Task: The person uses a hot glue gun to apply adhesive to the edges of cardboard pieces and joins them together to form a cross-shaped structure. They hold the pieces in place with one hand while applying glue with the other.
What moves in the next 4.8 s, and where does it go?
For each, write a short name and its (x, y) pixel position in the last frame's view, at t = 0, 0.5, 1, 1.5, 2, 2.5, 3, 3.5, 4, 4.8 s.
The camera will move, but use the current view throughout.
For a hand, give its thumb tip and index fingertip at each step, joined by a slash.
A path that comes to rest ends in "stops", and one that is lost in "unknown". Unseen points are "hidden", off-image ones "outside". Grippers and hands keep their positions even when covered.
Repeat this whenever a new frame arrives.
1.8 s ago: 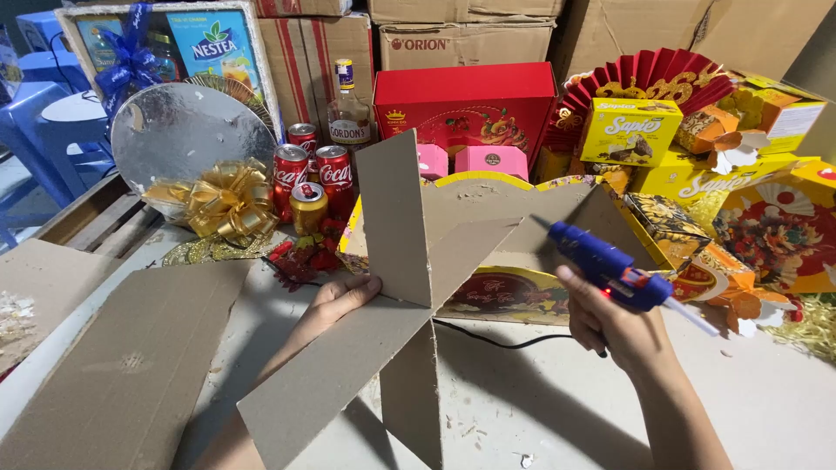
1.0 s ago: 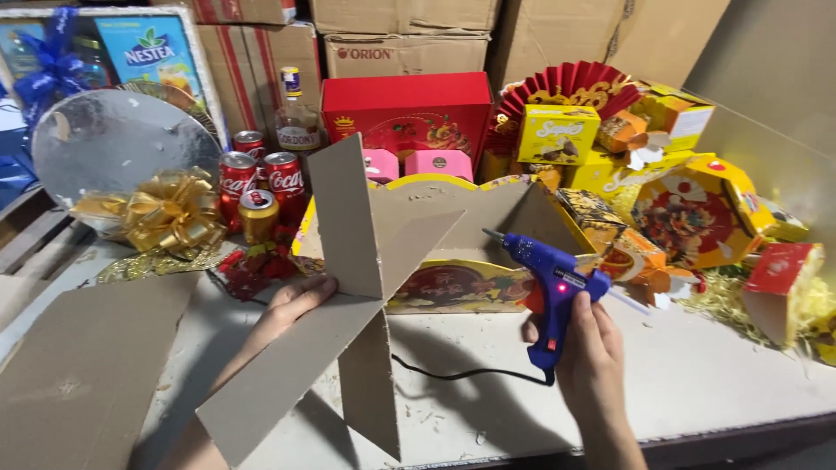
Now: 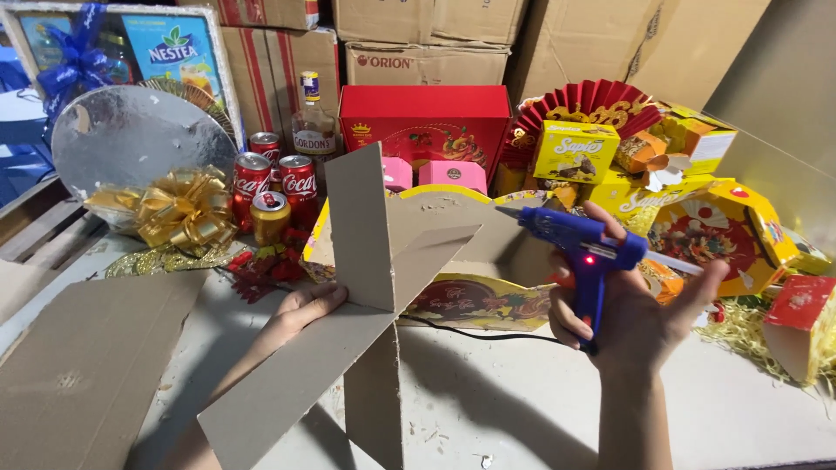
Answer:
blue hot glue gun: (585, 248) (572, 268) (560, 268) (557, 273) (566, 269) (564, 274) (561, 278) (565, 273) (563, 258) (554, 285)
right hand: (720, 266)/(585, 207) (689, 285)/(568, 239) (674, 286)/(555, 242) (669, 284)/(551, 247) (679, 292)/(559, 244) (683, 294)/(564, 249) (679, 290)/(560, 251) (706, 329)/(546, 240) (565, 264)/(529, 270) (512, 296)/(541, 323)

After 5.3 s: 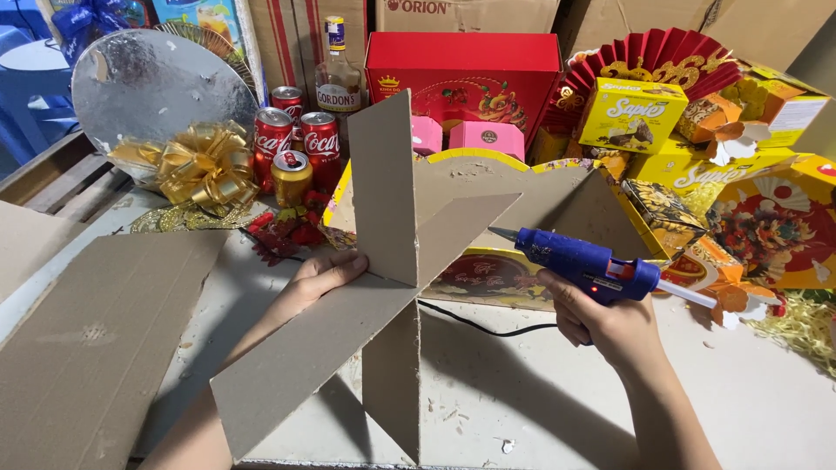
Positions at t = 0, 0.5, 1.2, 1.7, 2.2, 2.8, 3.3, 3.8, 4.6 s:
blue hot glue gun: (588, 268) (594, 264) (590, 264) (597, 261) (597, 260) (596, 259) (602, 257) (595, 257) (622, 241)
right hand: (542, 280)/(553, 308) (549, 278)/(567, 315) (543, 277)/(564, 318) (553, 270)/(576, 316) (554, 270)/(553, 288) (548, 266)/(571, 310) (556, 265)/(569, 304) (551, 266)/(555, 293) (600, 244)/(573, 259)

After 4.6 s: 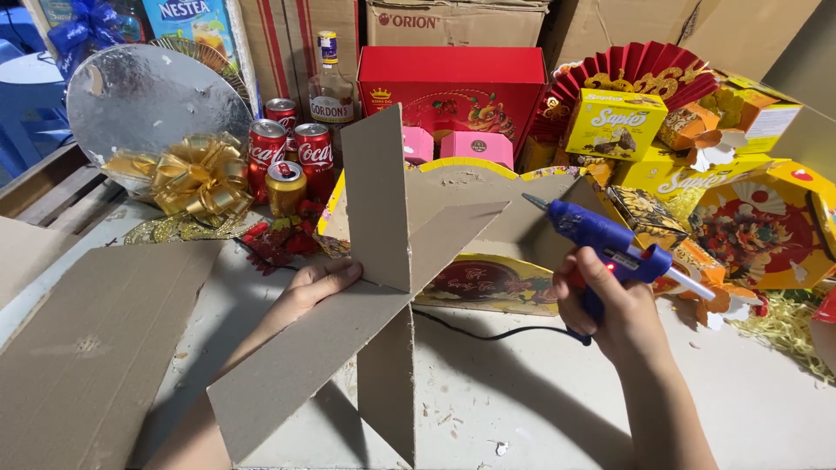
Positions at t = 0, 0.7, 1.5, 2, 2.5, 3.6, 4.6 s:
blue hot glue gun: (606, 245) (582, 264) (586, 263) (583, 263) (585, 262) (589, 256) (549, 344)
right hand: (586, 249)/(561, 264) (537, 275)/(533, 274) (538, 267)/(536, 270) (536, 269)/(532, 268) (538, 264)/(534, 262) (545, 259)/(542, 254) (500, 352)/(510, 342)

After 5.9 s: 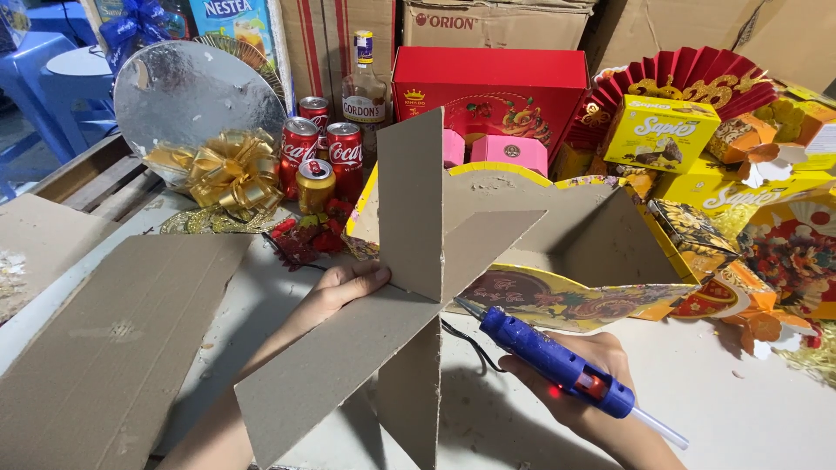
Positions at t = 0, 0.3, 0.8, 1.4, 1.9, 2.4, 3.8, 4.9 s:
blue hot glue gun: (555, 364) (556, 364) (558, 360) (580, 348) (568, 348) (568, 346) (573, 334) (780, 469)
cross-shaped cardboard structure: (418, 298) (419, 297) (419, 297) (418, 296) (419, 296) (418, 297) (417, 298) (385, 330)
left hand: (386, 274)/(403, 280) (385, 273)/(404, 279) (386, 273)/(402, 282) (385, 272)/(408, 276) (386, 272)/(406, 278) (384, 273)/(406, 278) (385, 274)/(404, 281) (343, 338)/(367, 313)
right hand: (505, 366)/(520, 359) (508, 364)/(521, 356) (507, 362)/(525, 355) (548, 347)/(521, 370) (515, 358)/(538, 357) (516, 356)/(571, 365) (524, 341)/(550, 349) (637, 469)/outside

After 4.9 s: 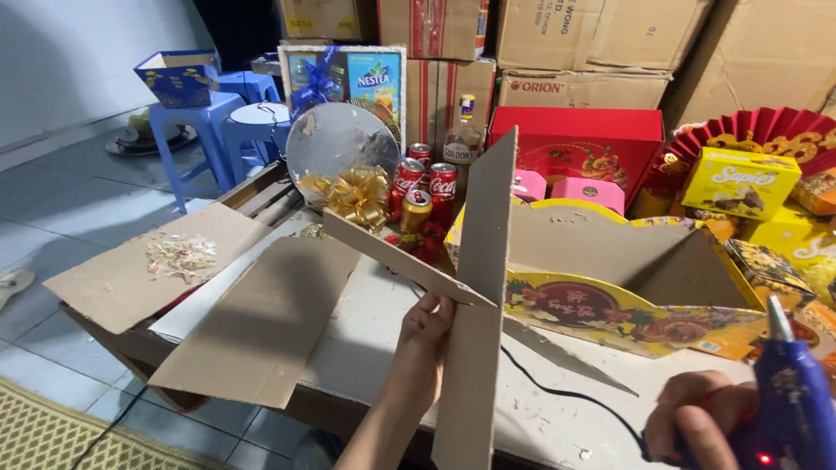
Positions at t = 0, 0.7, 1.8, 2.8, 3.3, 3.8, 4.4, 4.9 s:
blue hot glue gun: (792, 405) (751, 411) (734, 386) (634, 292) (676, 253) (645, 272) (642, 232) (719, 235)
cross-shaped cardboard structure: (478, 300) (584, 345) (451, 284) (455, 225) (498, 215) (543, 257) (542, 227) (570, 199)
left hand: (449, 300)/(465, 288) (515, 316)/(533, 322) (408, 326)/(412, 364) (438, 254)/(422, 234) (479, 233)/(474, 223) (479, 263)/(500, 251) (502, 221)/(505, 205) (525, 208)/(536, 190)
right hand: (675, 404)/(707, 457) (660, 394)/(652, 394) (696, 393)/(651, 354) (585, 292)/(585, 284) (625, 255)/(617, 240) (584, 272)/(599, 271) (589, 231)/(609, 236) (639, 211)/(656, 217)

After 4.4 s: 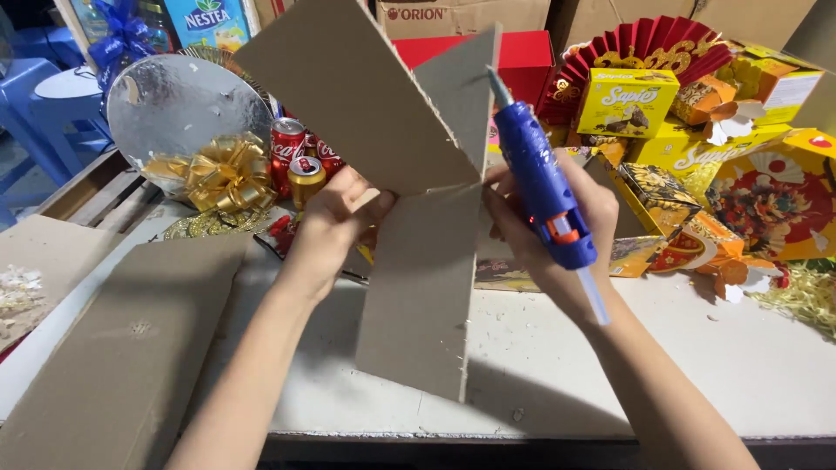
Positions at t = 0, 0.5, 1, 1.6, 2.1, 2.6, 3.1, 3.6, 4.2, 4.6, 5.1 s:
blue hot glue gun: (542, 185) (622, 178) (575, 234) (543, 264) (532, 268) stops
cross-shaped cardboard structure: (436, 193) (459, 158) (425, 231) (409, 235) (415, 236) stops
left hand: (390, 194)/(394, 170) (407, 178)/(421, 150) (389, 244)/(396, 225) (378, 248)/(380, 230) (378, 255)/(384, 234) stops
right hand: (487, 192)/(508, 196) (536, 162)/(555, 167) (533, 252)/(508, 239) (503, 274)/(511, 295) (490, 275)/(505, 296) (493, 273)/(506, 294) (489, 274)/(505, 296) (489, 271)/(508, 293) (484, 269)/(505, 292) stops

